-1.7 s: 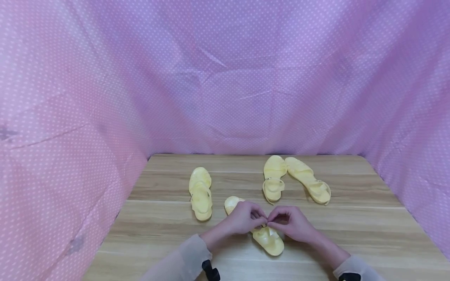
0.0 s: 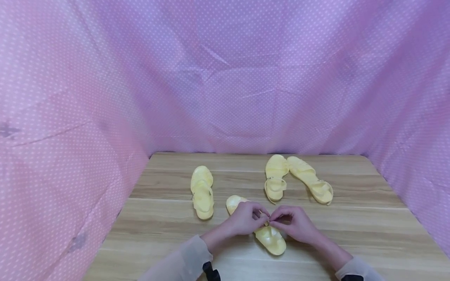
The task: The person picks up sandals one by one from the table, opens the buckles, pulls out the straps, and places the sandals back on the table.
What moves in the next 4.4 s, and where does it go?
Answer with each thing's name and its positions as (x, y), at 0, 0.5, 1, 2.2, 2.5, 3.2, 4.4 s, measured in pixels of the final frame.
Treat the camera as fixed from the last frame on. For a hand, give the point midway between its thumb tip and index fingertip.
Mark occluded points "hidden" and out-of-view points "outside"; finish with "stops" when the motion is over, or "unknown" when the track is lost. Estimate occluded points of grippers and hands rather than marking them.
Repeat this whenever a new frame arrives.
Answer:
left hand: (268, 222) (266, 220) (266, 222) (267, 218) (272, 213) (264, 214) (263, 224)
right hand: (269, 225) (269, 225) (269, 226) (271, 224) (286, 213) (273, 227) (264, 221)

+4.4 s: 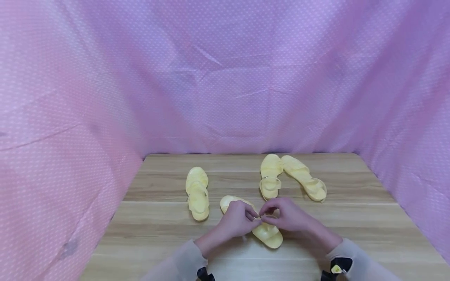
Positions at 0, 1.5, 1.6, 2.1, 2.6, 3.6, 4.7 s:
left hand: (259, 224) (258, 218) (258, 219) (258, 217) (257, 215) (255, 219) (257, 215)

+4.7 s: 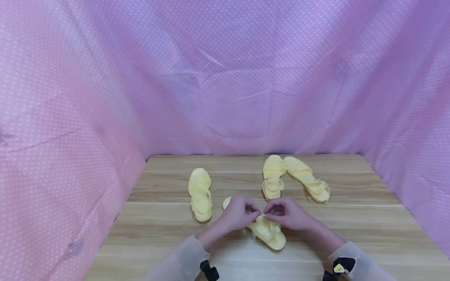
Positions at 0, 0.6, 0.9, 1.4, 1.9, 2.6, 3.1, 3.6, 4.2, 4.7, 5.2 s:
left hand: (260, 216) (259, 216) (256, 217) (257, 219) (260, 218) (259, 219) (261, 218) (260, 219) (258, 221) (252, 204) (239, 207)
right hand: (264, 218) (264, 219) (264, 219) (264, 219) (264, 219) (265, 219) (265, 218) (264, 219) (264, 218) (267, 219) (271, 239)

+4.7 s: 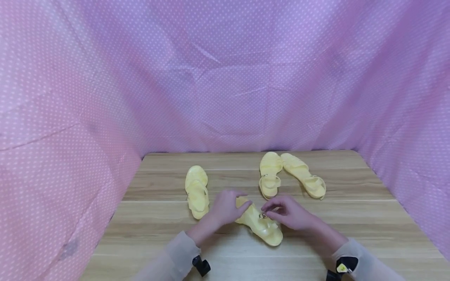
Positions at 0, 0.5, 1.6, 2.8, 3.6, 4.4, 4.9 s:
pale yellow sandal: (251, 219) (251, 218) (235, 187) (230, 189) stops
pale yellow sandal: (270, 175) (270, 175) (270, 175) (270, 174) (270, 195) (267, 220) (267, 221)
left hand: (249, 201) (235, 204) (233, 161) (261, 161) (263, 187) (262, 232) (262, 236)
right hand: (264, 216) (267, 236) (237, 202) (265, 187) (266, 209) (261, 245) (263, 234)

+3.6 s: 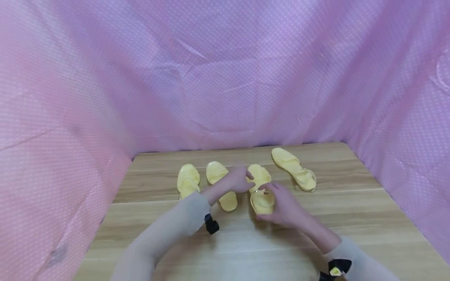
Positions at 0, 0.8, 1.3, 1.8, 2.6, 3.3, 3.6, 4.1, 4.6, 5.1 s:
pale yellow sandal: (261, 190) (258, 215) (258, 217) (259, 216) (259, 216) (262, 220) (262, 219) (263, 217) (259, 215) (259, 214)
left hand: (254, 184) (254, 228) (254, 232) (257, 231) (259, 233) (262, 236) (262, 236) (261, 234) (258, 232) (256, 232)
right hand: (258, 205) (254, 241) (255, 230) (257, 229) (262, 229) (264, 232) (264, 231) (263, 232) (258, 227) (259, 226)

